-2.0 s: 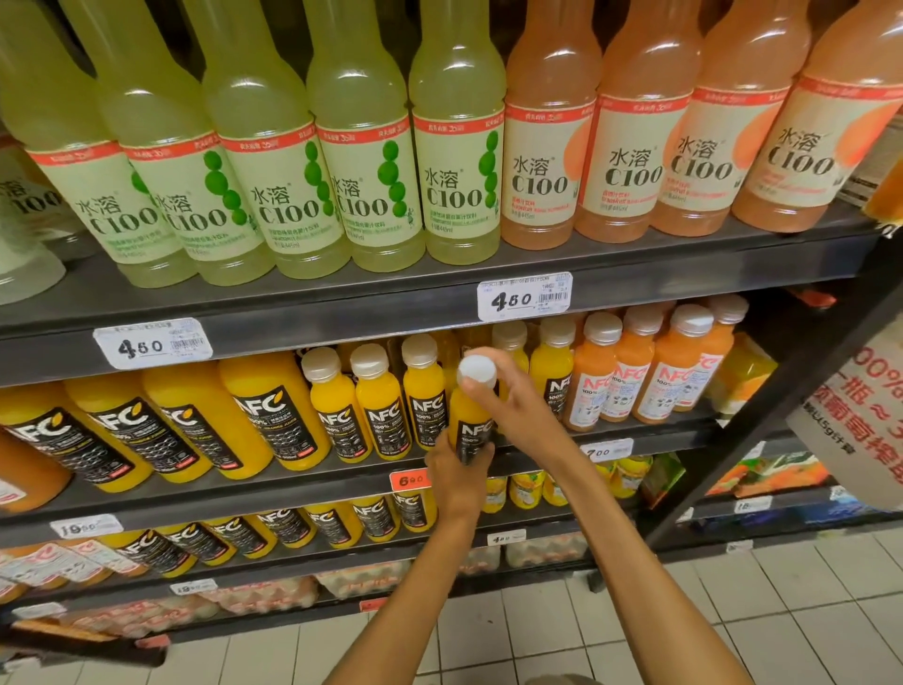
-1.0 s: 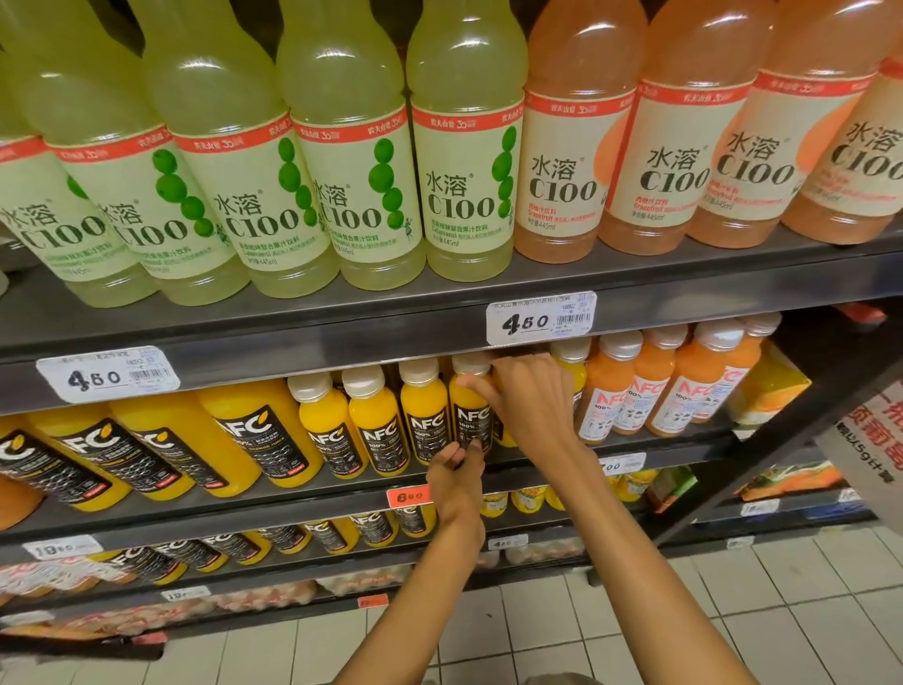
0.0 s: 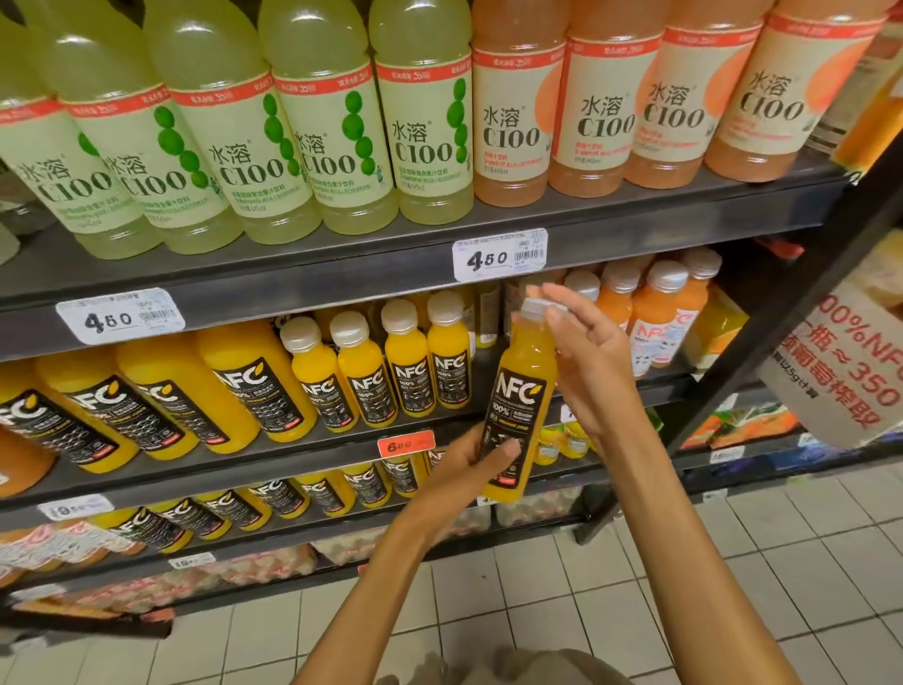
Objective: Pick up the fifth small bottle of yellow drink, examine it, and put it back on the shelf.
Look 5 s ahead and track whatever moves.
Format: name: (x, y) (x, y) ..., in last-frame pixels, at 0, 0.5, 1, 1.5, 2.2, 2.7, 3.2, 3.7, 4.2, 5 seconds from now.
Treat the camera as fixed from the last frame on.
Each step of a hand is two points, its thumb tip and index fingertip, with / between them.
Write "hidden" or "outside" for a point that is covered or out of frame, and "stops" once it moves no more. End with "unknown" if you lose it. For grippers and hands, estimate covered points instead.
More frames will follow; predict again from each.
small yellow NFC juice bottle: (521, 403) (533, 444) (514, 453) (506, 434) (487, 424) (510, 430) (506, 437) (501, 449) (499, 436) (510, 468)
left hand: (530, 440)/(525, 419) (515, 462)/(548, 454) (500, 444)/(553, 448) (505, 454)/(542, 457) (508, 466)/(482, 389) (512, 466)/(510, 433) (478, 455)/(511, 434) (471, 454)/(522, 452) (470, 431)/(518, 446) (502, 448)/(549, 458)
right hand: (546, 311)/(539, 286) (517, 327)/(501, 337) (487, 368)/(483, 385) (502, 297)/(472, 315) (493, 450)/(463, 382) (541, 280)/(495, 291) (518, 289)/(489, 303) (507, 298)/(481, 316) (507, 295)/(482, 301) (472, 382)/(467, 403)

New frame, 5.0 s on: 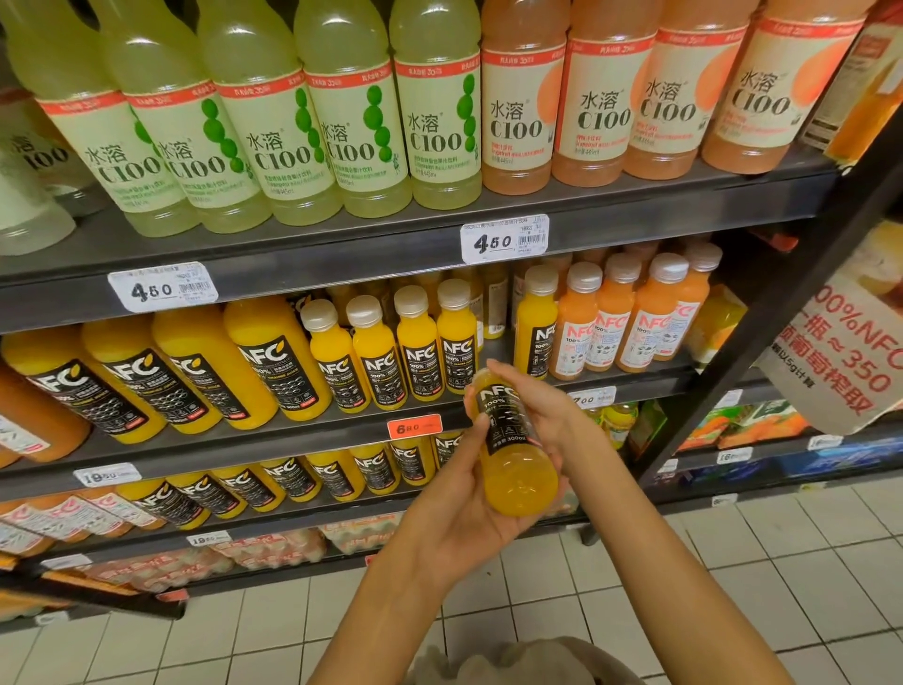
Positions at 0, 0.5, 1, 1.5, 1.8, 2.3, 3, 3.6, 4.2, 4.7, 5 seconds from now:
small yellow NFC juice bottle: (511, 442) (508, 421) (504, 376) (519, 399) (524, 395) (500, 399) (508, 413) (511, 393) (509, 371) (511, 351) (508, 345)
left hand: (501, 413)/(546, 428) (503, 425)/(530, 423) (528, 442)/(505, 381) (541, 475)/(521, 397) (508, 429)/(528, 410) (455, 391)/(515, 406) (466, 395)/(544, 452) (480, 394)/(531, 410) (522, 420)/(505, 387) (521, 385)/(502, 382) (518, 381)/(503, 382)
right hand: (477, 362)/(472, 382) (510, 287)/(477, 320) (536, 294)/(477, 271) (550, 307)/(496, 285) (566, 257)/(519, 261) (525, 260)/(493, 259) (522, 261)/(476, 285) (526, 285)/(499, 275) (489, 344)/(492, 297) (498, 344)/(501, 308) (496, 336)/(499, 305)

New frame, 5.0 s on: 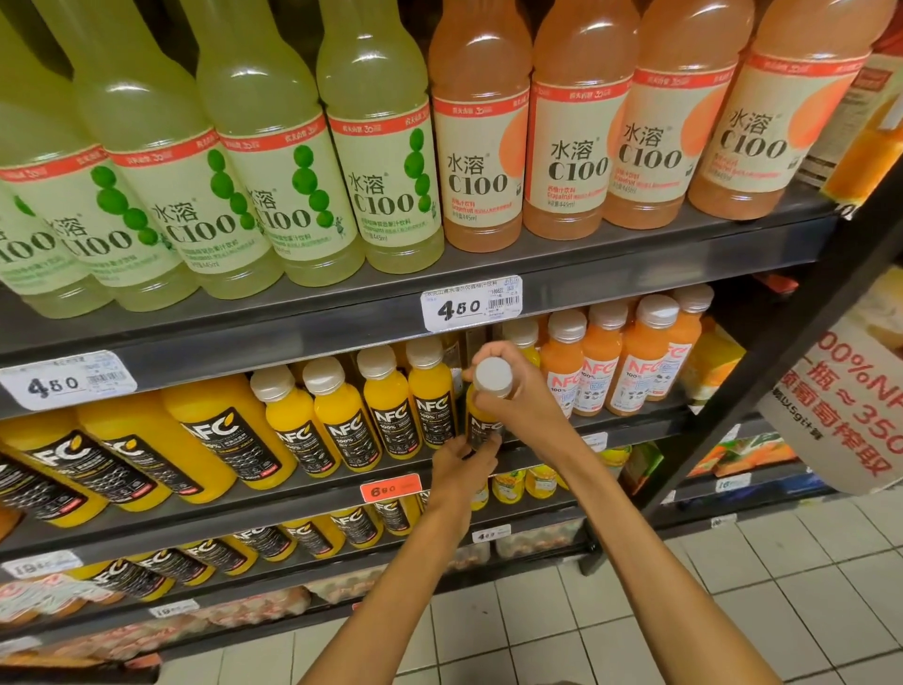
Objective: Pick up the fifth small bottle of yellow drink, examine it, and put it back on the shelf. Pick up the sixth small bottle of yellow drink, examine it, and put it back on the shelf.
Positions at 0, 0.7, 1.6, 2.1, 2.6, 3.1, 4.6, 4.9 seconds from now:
small yellow NFC juice bottle: (487, 404) (476, 397) (475, 383) stops
small yellow NFC juice bottle: (523, 346) hidden (510, 389) (548, 433) (589, 481) (567, 488) (626, 481) (656, 491)
left hand: (501, 438)/(485, 436) (492, 441)/(495, 429) (504, 456)/(497, 436) (559, 482)/(533, 435) (568, 494)/(587, 491) (525, 480)/(592, 503) (572, 456)/(645, 499) (609, 477)/(675, 510)
right hand: (472, 398)/(474, 365) (473, 371)/(475, 354) (520, 368)/(512, 353) (537, 376)/(547, 348) (596, 344)/(559, 352) (576, 331)/(544, 353) (605, 330)/(581, 339) (608, 336)/(605, 353)

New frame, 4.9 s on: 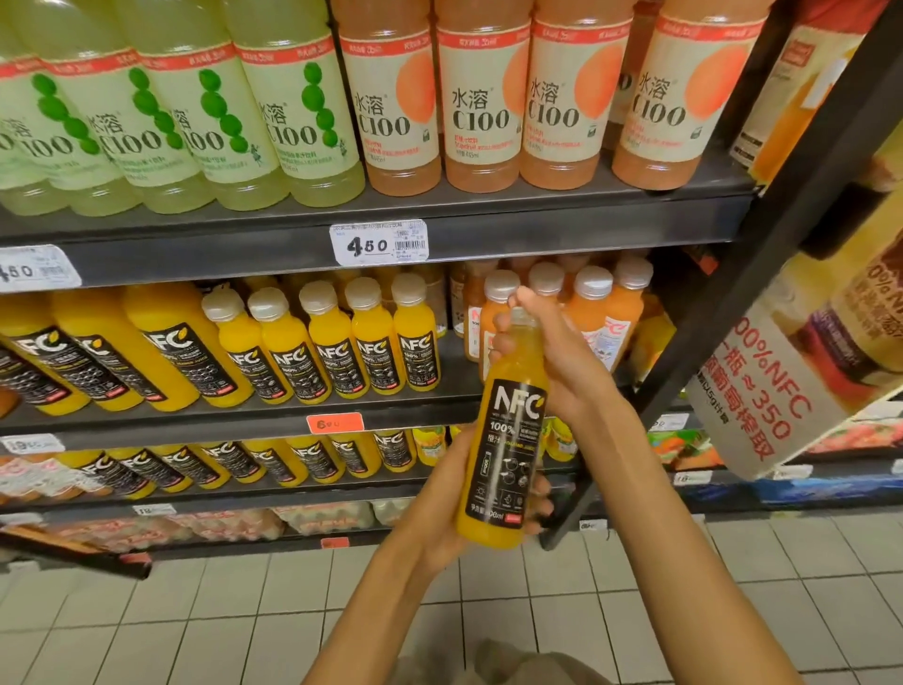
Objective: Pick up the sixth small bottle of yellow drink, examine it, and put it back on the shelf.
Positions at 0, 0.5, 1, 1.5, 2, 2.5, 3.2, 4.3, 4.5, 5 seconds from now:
small yellow NFC juice bottle: (508, 428) (507, 420) (494, 417) (473, 391) (469, 385) (482, 402) (468, 398) (468, 365) (461, 354) (460, 354)
left hand: (491, 420)/(546, 458) (483, 420)/(543, 434) (482, 438)/(519, 445) (471, 463)/(474, 408) (481, 455)/(476, 392) (453, 415)/(493, 423) (436, 399)/(495, 408) (485, 419)/(468, 383) (473, 392)/(449, 370) (471, 397)/(448, 385)
right hand: (509, 291)/(502, 305) (514, 297)/(470, 320) (507, 302)/(471, 334) (507, 272)/(455, 279) (479, 317)/(451, 289) (512, 293)/(484, 308) (474, 292)/(462, 292) (471, 293)/(473, 278) (449, 306)/(480, 283) (436, 336)/(463, 299)

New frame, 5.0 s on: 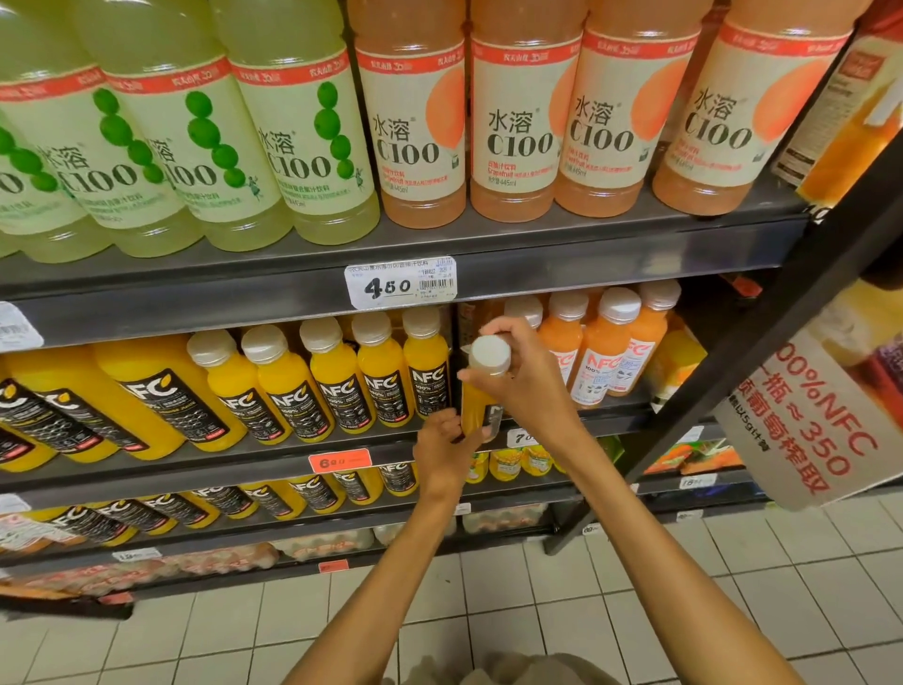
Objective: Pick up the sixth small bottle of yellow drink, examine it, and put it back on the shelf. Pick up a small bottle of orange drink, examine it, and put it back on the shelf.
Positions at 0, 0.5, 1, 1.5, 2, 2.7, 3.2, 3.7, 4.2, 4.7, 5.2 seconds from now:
small yellow NFC juice bottle: (483, 390) (471, 375) (471, 364) stops
small orange NFC juice bottle: (523, 312) (523, 312) (523, 312) (527, 380) (578, 470) (596, 545) (616, 576) (610, 610) (604, 587) (606, 572) (590, 543)
left hand: (489, 428)/(462, 414) (481, 416)/(455, 413) (472, 413)/(455, 410) (495, 445)/(485, 414) (547, 473)/(543, 442) (524, 483)/(556, 456) (556, 512)/(586, 495) (556, 547)/(572, 494) (567, 535)/(556, 482) (556, 520)/(551, 469) (573, 517)/(535, 455)
right hand: (457, 373)/(484, 330) (469, 349)/(470, 312) (472, 342)/(492, 338) (505, 366)/(504, 325) (557, 312)/(549, 296) (550, 316)/(549, 329) (578, 317)/(564, 328) (552, 313)/(546, 319) (548, 325)/(538, 310) (554, 309)/(546, 294) (556, 319)/(552, 304)

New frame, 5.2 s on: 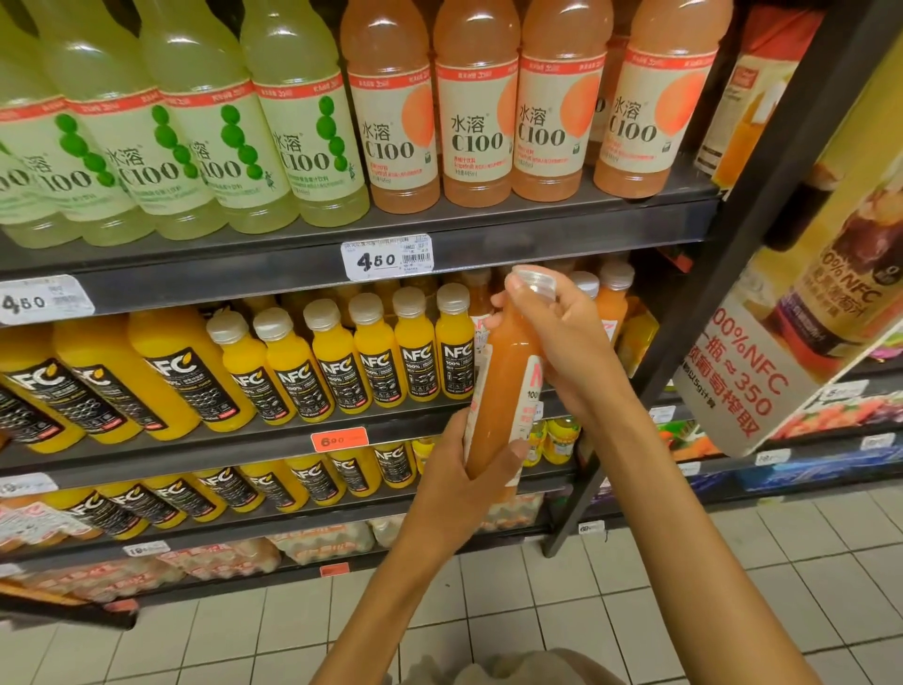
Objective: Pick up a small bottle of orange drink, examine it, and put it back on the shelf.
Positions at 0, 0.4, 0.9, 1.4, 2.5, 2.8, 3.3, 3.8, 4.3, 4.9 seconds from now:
small orange NFC juice bottle: (506, 387) (507, 381) (522, 388) (517, 403) (511, 399) (511, 391) (529, 416) (528, 417) (500, 391) (510, 377)
left hand: (528, 435)/(500, 394) (518, 454)/(496, 392) (527, 472)/(516, 401) (479, 390)/(540, 402) (470, 392)/(543, 431) (492, 402)/(516, 402) (506, 405)/(563, 420) (537, 424)/(544, 425) (516, 435)/(499, 390) (514, 434)/(500, 359)
right hand: (511, 277)/(509, 269) (496, 310)/(489, 278) (531, 288)/(506, 287) (543, 258)/(497, 272) (559, 262)/(490, 283) (533, 271)/(502, 283) (514, 294)/(501, 321) (510, 317)/(487, 334) (513, 288)/(483, 293) (532, 383)/(495, 304)

